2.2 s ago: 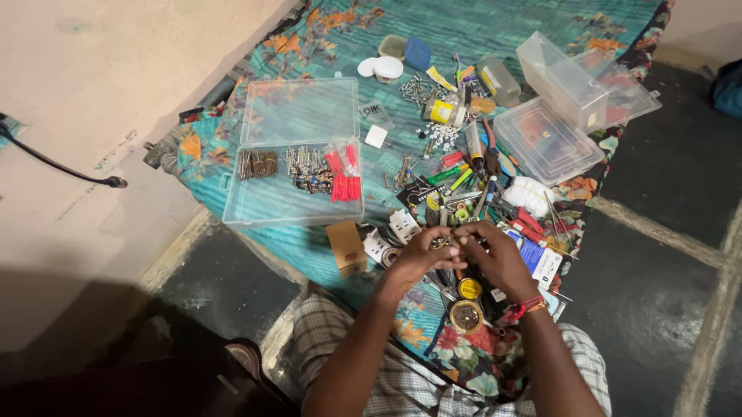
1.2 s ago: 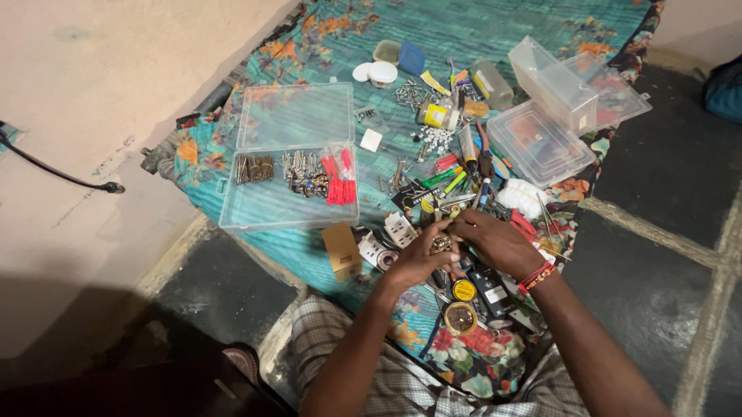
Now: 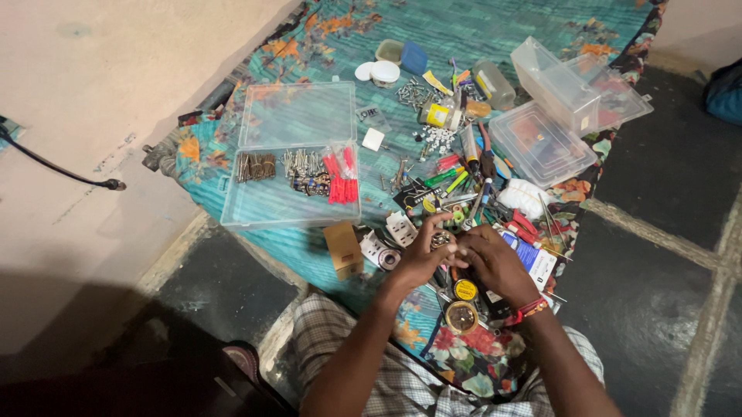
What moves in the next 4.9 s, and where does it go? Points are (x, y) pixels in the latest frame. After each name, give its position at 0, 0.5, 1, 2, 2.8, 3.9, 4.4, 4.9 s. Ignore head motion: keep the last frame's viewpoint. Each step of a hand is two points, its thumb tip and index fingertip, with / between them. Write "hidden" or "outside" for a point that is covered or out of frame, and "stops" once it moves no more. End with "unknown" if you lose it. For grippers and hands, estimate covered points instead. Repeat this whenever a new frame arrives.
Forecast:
bunch of small metal nuts and washers: (441, 239) (446, 246) (455, 258) (455, 256) (458, 253) (440, 238) (440, 246) (440, 245)
left hand: (454, 248)/(451, 216) (460, 257)/(461, 220) (457, 275)/(463, 222) (456, 273)/(457, 214) (458, 270)/(458, 213) (459, 236)/(457, 223) (444, 231)/(443, 226) (428, 225)/(440, 231)
right hand: (464, 252)/(459, 244) (465, 245)/(461, 236) (463, 251)/(456, 241) (462, 262)/(454, 241) (457, 270)/(451, 244) (496, 253)/(499, 241) (440, 259)/(451, 248) (437, 260)/(446, 250)

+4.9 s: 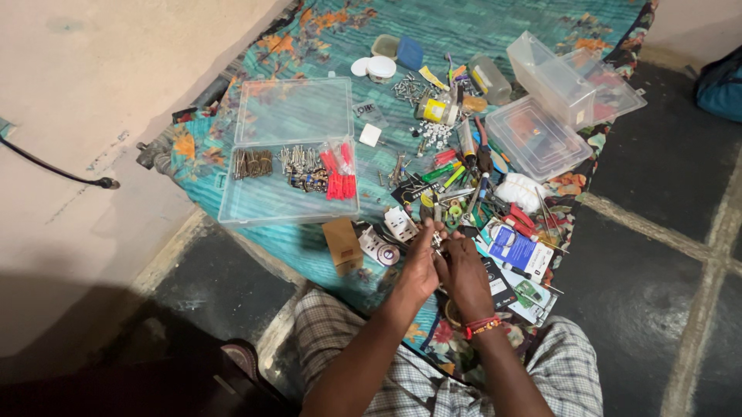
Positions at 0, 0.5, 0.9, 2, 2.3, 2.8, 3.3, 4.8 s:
bunch of small metal nuts and washers: (437, 241) (433, 238) (433, 239) (447, 259) (469, 259) (511, 274) (499, 267) (392, 238)
left hand: (426, 221)/(438, 227) (412, 219)/(436, 226) (413, 221)/(434, 225) (430, 250)/(444, 248) (448, 246)/(468, 243) (482, 250)/(518, 245) (500, 256)/(497, 240) (388, 223)/(391, 221)
right hand: (435, 256)/(443, 247) (451, 249)/(447, 250) (461, 242)/(454, 246) (443, 264)/(451, 254) (477, 267)/(479, 254) (525, 280)/(525, 270) (518, 266)/(515, 267) (408, 262)/(404, 253)

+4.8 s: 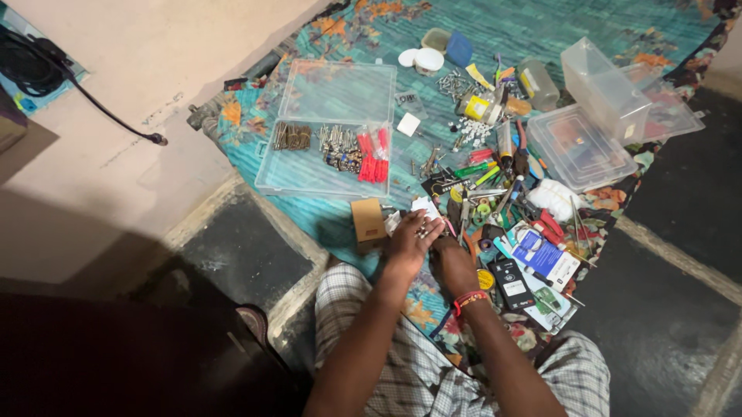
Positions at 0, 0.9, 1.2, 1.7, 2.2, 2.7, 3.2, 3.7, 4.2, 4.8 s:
bunch of small metal nuts and washers: (422, 231) (444, 236) (445, 239) (448, 248) stops
left hand: (420, 215)/(423, 213) (428, 213)/(455, 219) (433, 212)/(456, 217) (456, 230)/(463, 227) (447, 228)/(452, 221) (443, 227)/(450, 222) (444, 224)/(453, 222) (438, 219)/(457, 231) stops
right hand: (434, 255)/(432, 245) (455, 237)/(451, 225) (449, 238)/(446, 227) (464, 225)/(462, 225) (488, 231)/(487, 230) (444, 249)/(456, 244) (460, 247)/(461, 233) (462, 249)/(464, 239) (445, 252)/(456, 250) (450, 251)/(450, 234)

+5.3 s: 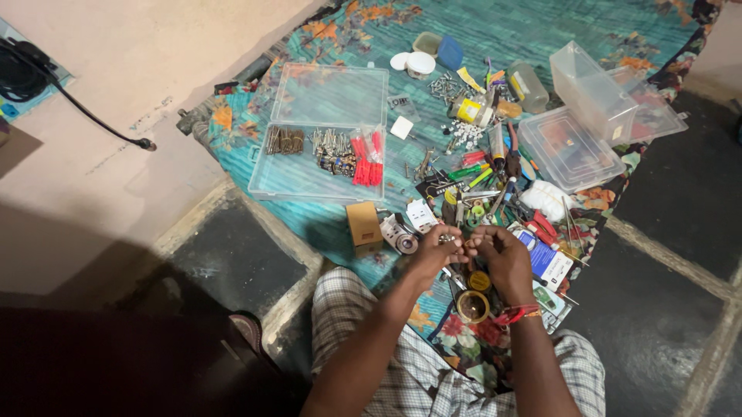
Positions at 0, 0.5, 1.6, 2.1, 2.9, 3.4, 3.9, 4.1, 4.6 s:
bunch of small metal nuts and washers: (446, 240) (461, 241) (464, 252) (471, 251) (475, 255) (478, 254) stops
left hand: (459, 242)/(459, 234) (472, 251)/(471, 228) (476, 257)/(480, 246) (475, 261)/(474, 217) (468, 275)/(478, 218) (482, 281)/(483, 216) (492, 279)/(487, 218) (489, 274)/(485, 216) (486, 268)/(487, 215)
right hand: (480, 240)/(478, 231) (482, 235)/(480, 227) (494, 254)/(484, 244) (470, 264)/(484, 236) (471, 269)/(472, 242) (473, 267)/(480, 243) stops

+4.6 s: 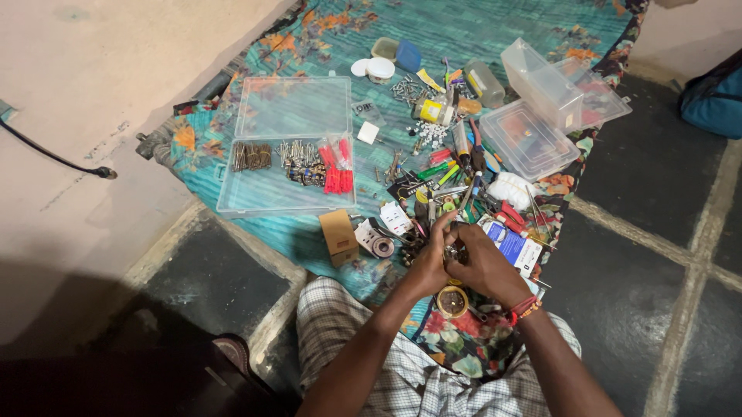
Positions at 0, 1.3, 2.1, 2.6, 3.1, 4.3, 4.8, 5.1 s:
bunch of small metal nuts and washers: (453, 251) (452, 251) (446, 235) (445, 235) (451, 240) (448, 253) (436, 252) (433, 252)
left hand: (459, 261)/(454, 209) (469, 261)/(477, 236) (457, 241)/(451, 218) (458, 240)/(451, 216) (465, 247)/(459, 220) (448, 235)/(457, 232) (421, 227)/(439, 242) (421, 225)/(438, 241)
right hand: (450, 264)/(452, 238) (505, 278)/(501, 286) (465, 247)/(467, 224) (462, 250)/(468, 221) (472, 241)/(476, 221) (466, 245)/(467, 229) (444, 261)/(441, 248) (450, 260)/(446, 248)

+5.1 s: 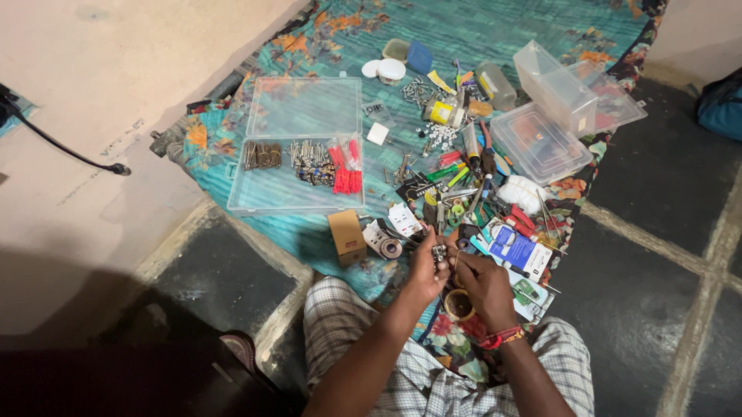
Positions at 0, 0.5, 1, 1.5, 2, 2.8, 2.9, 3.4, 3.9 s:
left hand: (428, 228)/(445, 243) (436, 232)/(452, 243) (442, 237)/(454, 242) (434, 231)/(447, 239) (434, 231)/(451, 238) (433, 229)/(456, 233) (434, 230)/(457, 233) (435, 233)/(458, 236) (443, 232)/(449, 236)
right hand: (457, 263)/(454, 251) (449, 266)/(451, 261) (454, 255)/(460, 260) (454, 270)/(458, 267) (447, 270)/(453, 266) (456, 263)/(461, 258) (459, 261)/(463, 260) (456, 260)/(461, 262) (458, 252)/(466, 250)

